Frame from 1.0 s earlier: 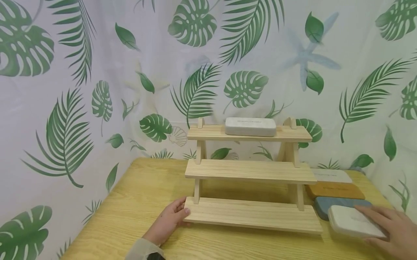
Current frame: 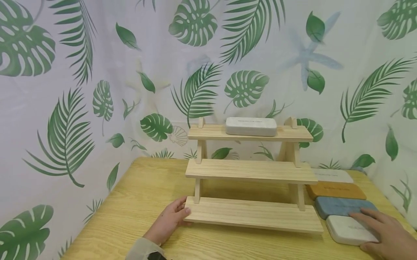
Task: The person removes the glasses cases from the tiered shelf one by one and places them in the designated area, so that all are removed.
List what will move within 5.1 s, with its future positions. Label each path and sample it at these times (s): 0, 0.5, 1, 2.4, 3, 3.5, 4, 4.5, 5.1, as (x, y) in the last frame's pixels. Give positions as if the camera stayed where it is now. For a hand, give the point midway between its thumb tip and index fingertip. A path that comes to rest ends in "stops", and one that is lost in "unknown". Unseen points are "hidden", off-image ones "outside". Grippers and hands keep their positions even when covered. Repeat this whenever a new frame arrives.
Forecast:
right hand: (348, 221) (343, 213) (330, 200) (294, 164) (278, 149) (266, 136) (255, 128) (248, 125) (248, 129)

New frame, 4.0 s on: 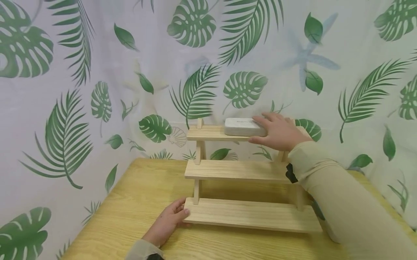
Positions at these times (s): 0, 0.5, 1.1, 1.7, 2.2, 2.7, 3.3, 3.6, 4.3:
white glasses case: (250, 126) (249, 126) (249, 128) (250, 131) (252, 134) (254, 138) (264, 149) (275, 157) (306, 183)
right hand: (254, 128) (247, 126) (247, 129) (249, 133) (252, 136) (253, 140) (263, 151) (273, 157) (301, 181)

